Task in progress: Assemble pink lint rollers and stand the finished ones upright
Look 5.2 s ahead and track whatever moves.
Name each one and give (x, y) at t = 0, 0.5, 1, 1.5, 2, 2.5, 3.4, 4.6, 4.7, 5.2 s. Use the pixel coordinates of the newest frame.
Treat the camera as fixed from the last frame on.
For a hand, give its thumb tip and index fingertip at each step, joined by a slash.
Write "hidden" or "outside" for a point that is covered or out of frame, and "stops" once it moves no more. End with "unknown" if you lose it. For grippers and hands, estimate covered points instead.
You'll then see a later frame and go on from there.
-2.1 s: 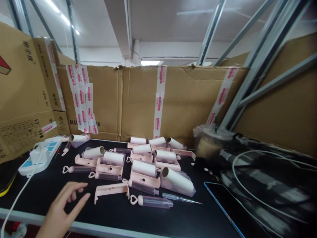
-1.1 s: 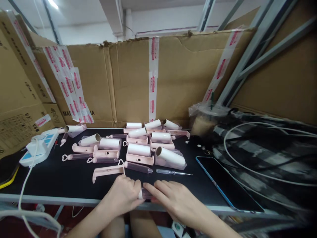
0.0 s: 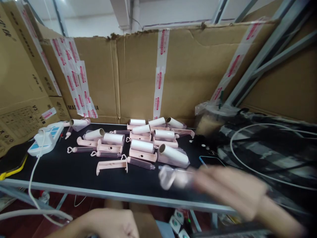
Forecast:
clear handle with pink heart loop: (184, 179) (163, 186) (155, 193) (158, 193) (146, 169) (141, 158) (143, 172) stops
pink roller bracket: (112, 165) (112, 165) (112, 165) (112, 165) (116, 163) (115, 149) (110, 151) stops
pink roller bracket: (143, 155) (143, 155) (143, 155) (143, 155) (143, 155) (138, 148) (143, 164) stops
blue smartphone: (214, 163) (214, 163) (214, 163) (214, 163) (214, 163) (214, 163) (236, 169) (236, 193) (236, 193) (244, 200)
left hand: outside (144, 174)/(146, 175) (142, 172)/(141, 181) (141, 194)/(139, 172) (121, 165)/(119, 146) (119, 152)/(115, 138) (132, 172)/(139, 159) (132, 172)/(136, 154) stops
right hand: (203, 179)/(191, 164) (166, 192)/(160, 179) (159, 201)/(153, 183) (161, 190)/(151, 191) (149, 172)/(142, 161) (141, 162)/(135, 152) (217, 178)/(216, 171) (230, 198)/(248, 194) (230, 198)/(246, 194) (266, 224)/(273, 208)

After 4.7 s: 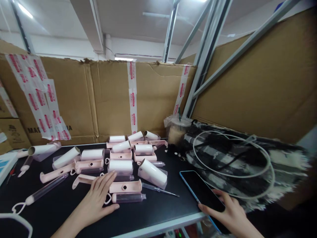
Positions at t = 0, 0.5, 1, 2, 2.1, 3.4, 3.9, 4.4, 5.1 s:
clear handle with pink heart loop: (126, 198) (126, 198) (126, 198) (126, 198) (126, 198) (126, 198) (126, 198) (126, 198) (104, 194)
pink roller bracket: (125, 188) (125, 188) (125, 188) (125, 188) (125, 188) (125, 188) (125, 188) (125, 188) (105, 184)
blue smartphone: (205, 198) (211, 204) (210, 202) (211, 195) stops
left hand: (114, 201)/(116, 176) (113, 202)/(115, 177) (113, 201)/(114, 177) (112, 201)/(114, 177) (112, 201)/(114, 177) (112, 200)/(115, 176) (78, 174)/(79, 159) (97, 162)/(99, 157) (86, 176)/(90, 171)
right hand: (202, 201)/(211, 192) (229, 218)/(228, 200) (226, 197)/(221, 191) (237, 231)/(223, 217) (235, 232)/(224, 217) unknown

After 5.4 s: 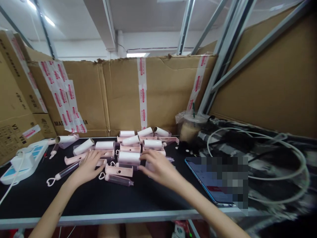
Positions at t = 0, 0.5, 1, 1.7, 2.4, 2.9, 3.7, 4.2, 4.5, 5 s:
clear handle with pink heart loop: (117, 180) (117, 180) (117, 180) (117, 180) (126, 179) (123, 183) (124, 185) (136, 200) (138, 198) (116, 184)
pink roller bracket: (119, 171) (119, 171) (119, 171) (119, 171) (119, 171) (119, 171) (136, 174) (148, 187) (147, 187) (129, 181)
white lint roll: (160, 164) (158, 160) (152, 177) (165, 163) (204, 183) (175, 164) (178, 168) (178, 168) (178, 168) (184, 170)
clear plastic roller cover: (157, 171) (156, 167) (154, 187) (166, 176) (161, 172) stops
left hand: (103, 164)/(108, 153) (143, 184)/(135, 152) (150, 187)/(144, 169) (158, 178)/(154, 159) (121, 179)/(123, 177) (120, 184)/(123, 181) (127, 190)/(128, 181) (138, 205)/(139, 191) (141, 203)/(141, 189) (121, 185)/(122, 181)
right hand: (140, 168)/(141, 162) (159, 170)/(154, 154) (167, 178)/(166, 177) (166, 165)/(162, 156) (207, 180)/(201, 170) (169, 159)/(169, 154) (140, 177)/(132, 165) (150, 195)/(140, 181) (148, 194)/(140, 180) (177, 163)/(175, 158)

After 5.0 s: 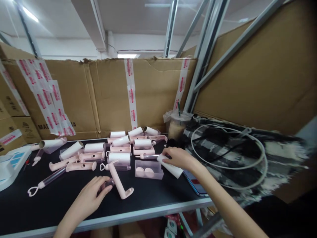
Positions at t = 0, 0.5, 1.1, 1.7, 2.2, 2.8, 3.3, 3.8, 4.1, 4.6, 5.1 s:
pink roller bracket: (118, 182) (121, 188) stops
white lint roll: (170, 166) (149, 155) (117, 157) (123, 156) (123, 158) (105, 143) (118, 147) (121, 149) (121, 148) (121, 148) (125, 149)
round pink end cap: (140, 172) (140, 172) (134, 161) (127, 149) (129, 152) (91, 145) hidden hidden hidden hidden hidden
round pink end cap: (149, 173) (149, 173) (149, 173) (149, 173) (149, 173) (149, 173) (131, 141) (133, 146) (133, 146) (135, 146) hidden
left hand: (110, 186)/(112, 182) (129, 162)/(127, 148) (119, 152)/(113, 144) (129, 160)/(125, 148) (129, 163)/(125, 145) (98, 143)/(92, 142) (111, 145)/(113, 143) (113, 146)/(115, 142) (109, 144)/(113, 140) (113, 146)/(111, 138) (111, 142)/(116, 137)
right hand: (164, 160)/(163, 155) (150, 154)/(150, 135) (143, 167)/(139, 167) (134, 156)/(128, 150) (133, 159)/(129, 153) (151, 170)/(145, 167) (132, 139)/(132, 137) (133, 143)/(131, 140) (129, 150)/(132, 143) (130, 150)/(133, 144) (132, 146)/(126, 148)

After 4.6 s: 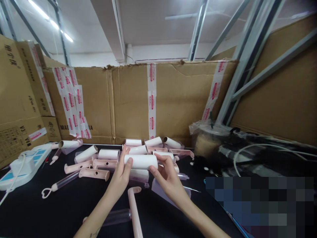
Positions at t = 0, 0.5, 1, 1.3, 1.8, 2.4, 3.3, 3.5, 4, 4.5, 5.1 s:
clear handle with pink heart loop: (113, 218) (113, 218) (121, 211) (124, 189) (126, 190) (128, 192) (136, 207) (135, 211) (140, 216) (142, 217) (144, 221)
pink roller bracket: (135, 214) (135, 214) (134, 211) (134, 182) (134, 179) (135, 180) (138, 178) (139, 180) (143, 182) (143, 184) (145, 185)
white lint roll: (141, 162) (145, 165) (155, 156) (147, 165) (145, 170) (145, 171) (136, 165) (138, 167) (141, 170) stops
round pink end cap: (157, 162) hidden hidden hidden hidden hidden (150, 169) (151, 170) (152, 170) (155, 173) (156, 172)
left hand: (131, 158)/(128, 147) (130, 153)/(135, 147) (119, 212)/(126, 182) (124, 190)/(117, 160) (126, 188)/(118, 160) (129, 189)/(120, 167) (133, 160)/(130, 154) (134, 162)/(133, 157) (137, 165)/(138, 164) stops
right hand: (152, 167)/(155, 159) (152, 160)/(145, 162) (164, 157)/(149, 166) (158, 159)/(143, 167) (155, 161)/(144, 162) (155, 162)/(144, 167) (154, 166)/(153, 173) (152, 167)/(150, 175) (153, 166)/(153, 169) (152, 167)/(156, 176) (154, 166)/(155, 173)

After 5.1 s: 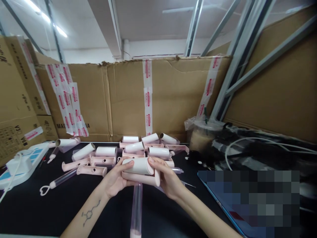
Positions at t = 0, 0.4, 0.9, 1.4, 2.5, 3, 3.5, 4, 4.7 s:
clear handle with pink heart loop: (137, 210) (136, 209) (144, 206) (152, 204) (148, 218) (148, 215) (158, 205) stops
pink roller bracket: (140, 178) (139, 178) (142, 178) (138, 187) (136, 198) (136, 193) (139, 191) (138, 197) (137, 184)
white lint roll: (138, 166) (137, 166) (138, 163) (128, 178) (137, 181) (132, 176) (128, 181) (127, 183) (113, 165)
round pink end cap: (151, 166) (151, 166) (153, 162) (135, 166) (141, 177) (136, 170) (133, 163) (133, 164) hidden
left hand: (134, 162)/(133, 159) (134, 161)/(131, 159) (133, 162)/(130, 159) (142, 172)/(141, 169) (154, 195)/(146, 183) (142, 174)/(140, 175) (131, 159)/(135, 167) (137, 163)/(139, 166) (117, 149)/(117, 145)
right hand: (148, 160)/(150, 167) (148, 159)/(151, 168) (151, 156)/(152, 164) (135, 162)/(145, 167) (137, 171)/(150, 173) (137, 165)/(146, 174) (143, 171)/(141, 168) (145, 171)/(139, 166) (143, 166)/(141, 161)

